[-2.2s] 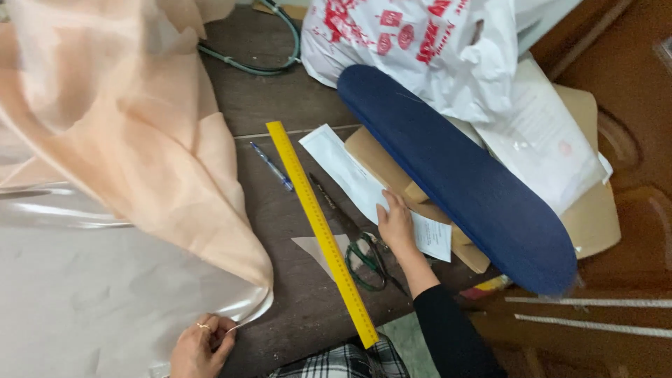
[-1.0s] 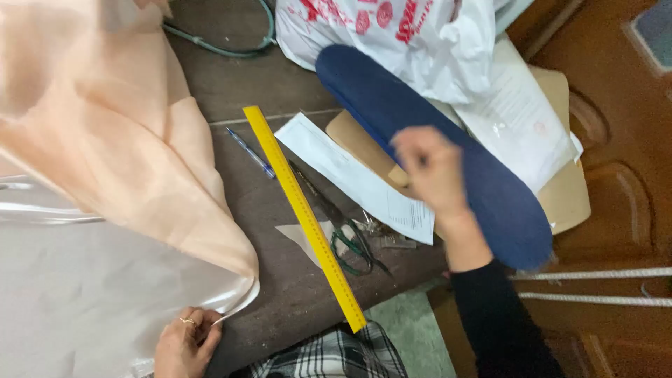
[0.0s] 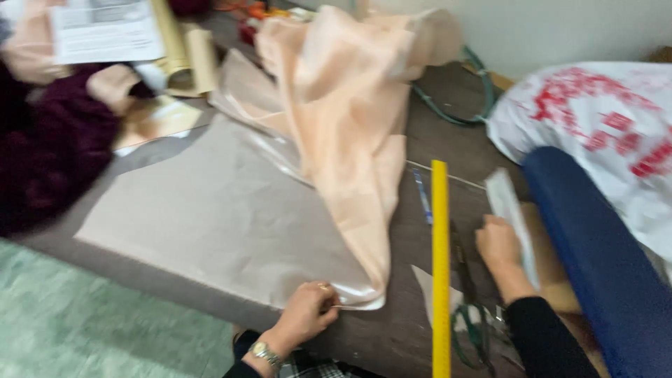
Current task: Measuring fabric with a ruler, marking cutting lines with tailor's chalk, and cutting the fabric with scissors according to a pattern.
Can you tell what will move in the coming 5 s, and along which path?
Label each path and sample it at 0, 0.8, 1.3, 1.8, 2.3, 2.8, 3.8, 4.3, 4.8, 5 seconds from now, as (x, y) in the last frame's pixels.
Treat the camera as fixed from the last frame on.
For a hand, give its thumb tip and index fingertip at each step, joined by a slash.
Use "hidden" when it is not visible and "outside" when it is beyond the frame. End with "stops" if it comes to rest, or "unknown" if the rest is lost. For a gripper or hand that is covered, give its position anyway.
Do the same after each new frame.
sheer peach fabric: (299, 178) (291, 180) (297, 181) (327, 201) (326, 207) (325, 206) (344, 191) (329, 175) (319, 173) (323, 170)
blue tailor's chalk: (421, 222) (302, 207) (427, 187) (493, 281) (360, 306) (351, 313) (220, 192) (168, 117) stops
white paper strip: (514, 223) (490, 258) stops
left hand: (334, 311)/(333, 309) (330, 313)/(332, 312) (329, 311)/(329, 311) (336, 309)/(333, 305) (333, 321)/(336, 318) (332, 315)/(344, 303) (213, 198)/(212, 203) (164, 128)/(156, 132) unknown
right hand: (483, 231)/(487, 227) (321, 201)/(308, 205) (429, 193)/(431, 185) (488, 282)/(493, 277) (360, 307)/(362, 306) (350, 313)/(355, 321) (352, 276)/(350, 274) (405, 304)/(399, 320) (495, 328)/(493, 328) (502, 307)/(495, 315)

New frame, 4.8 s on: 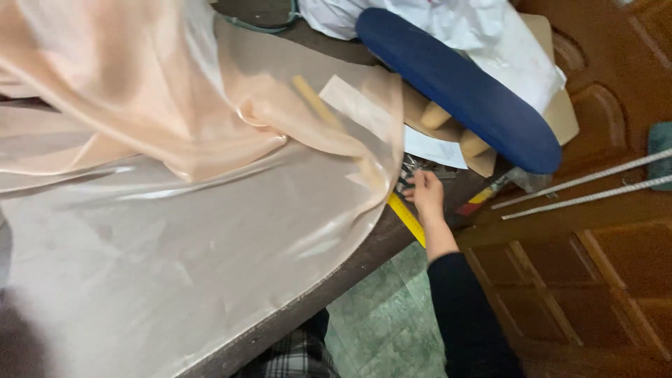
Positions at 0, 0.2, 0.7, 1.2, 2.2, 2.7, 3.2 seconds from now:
sheer peach fabric: (189, 173) (191, 168) (200, 184) (204, 172) (225, 177) (224, 193) (237, 176)
right hand: (416, 174)/(413, 175) (410, 157)/(409, 166) (415, 168)/(417, 170) (437, 191)/(441, 185) (274, 124)/(267, 106) (322, 155)/(315, 151) (241, 222)/(233, 197)

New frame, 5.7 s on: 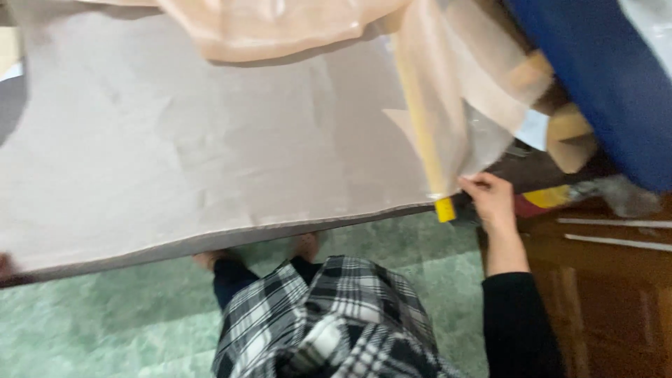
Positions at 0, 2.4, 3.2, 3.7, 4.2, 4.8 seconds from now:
sheer peach fabric: (273, 105) (267, 115) (266, 118) (267, 123) (264, 127) (269, 130)
right hand: (458, 180)/(467, 179) (459, 196)/(473, 201) (461, 197)/(475, 195) (351, 228)/(347, 223) (343, 223)/(338, 216) (343, 223)/(340, 223)

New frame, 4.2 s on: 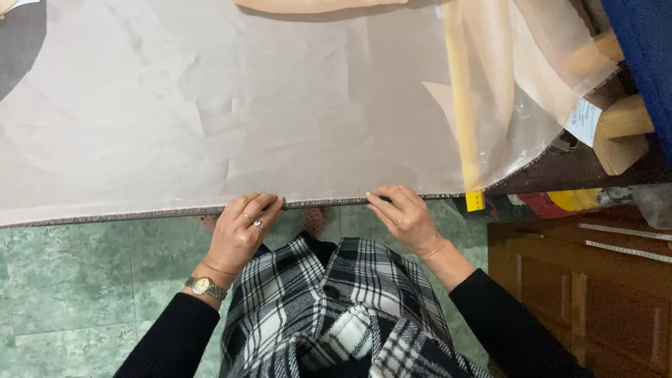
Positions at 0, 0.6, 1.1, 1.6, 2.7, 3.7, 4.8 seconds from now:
sheer peach fabric: (299, 89) (305, 93) (306, 95) (303, 92) (288, 85) (284, 82) (269, 85)
left hand: (279, 209)/(282, 204) (273, 209)/(281, 208) (273, 210)/(279, 210) (274, 214)/(278, 212) (259, 216)/(264, 212) (208, 219)/(213, 221) (154, 227)/(158, 221)
right hand: (370, 203)/(367, 195) (371, 203)/(368, 202) (373, 204)/(368, 204) (374, 207)/(368, 204) (301, 212)/(294, 209) (303, 215)/(295, 213) (240, 221)/(237, 219)

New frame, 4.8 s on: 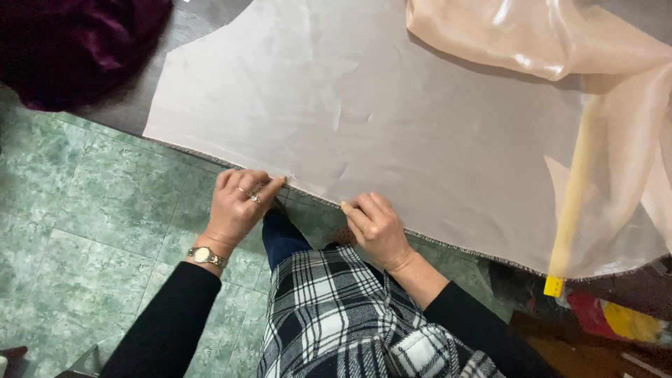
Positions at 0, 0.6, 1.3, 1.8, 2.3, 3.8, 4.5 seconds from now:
sheer peach fabric: (430, 105) (416, 102) (397, 81) (363, 67) (336, 66) (290, 49) (275, 39)
left hand: (276, 186)/(283, 182) (269, 180)/(273, 184) (261, 178)/(268, 181) (249, 176)/(258, 173) (206, 158)/(215, 156) (146, 143)/(153, 141) (137, 135)/(142, 136)
right hand: (345, 210)/(343, 207) (347, 212)/(343, 207) (326, 213)/(329, 202) (278, 184)/(274, 178) (280, 184)/(276, 179) (232, 171)/(224, 164) (229, 170)/(221, 164)

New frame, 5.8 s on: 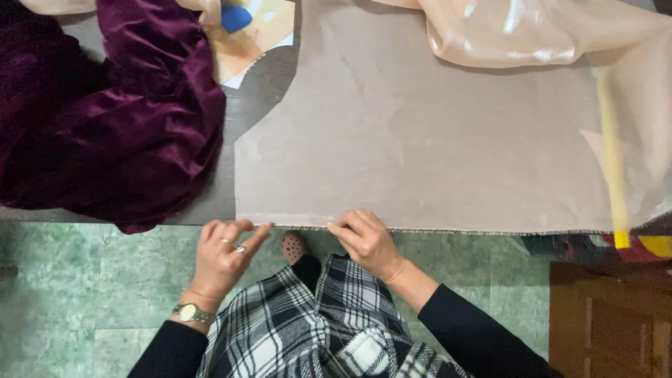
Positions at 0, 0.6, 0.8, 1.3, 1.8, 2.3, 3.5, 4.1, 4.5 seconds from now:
sheer peach fabric: (462, 94) (473, 94) (488, 64) (512, 46) (490, 76) (490, 76) (637, 127) (622, 137) (621, 138)
left hand: (262, 234)/(268, 227) (267, 225)/(280, 222) (253, 229)/(272, 219) (245, 193)/(249, 189) (238, 186)/(232, 167) (294, 188)/(277, 148) (534, 238)/(539, 232) (526, 235)/(527, 234) (523, 234)/(525, 232)
right hand: (334, 230)/(331, 229) (336, 226)/(333, 226) (340, 233)/(340, 227) (384, 217)/(385, 212) (499, 205)/(486, 193) (606, 208)/(618, 193) (599, 236)/(601, 228) (586, 233)/(588, 228) (591, 233)/(588, 232)

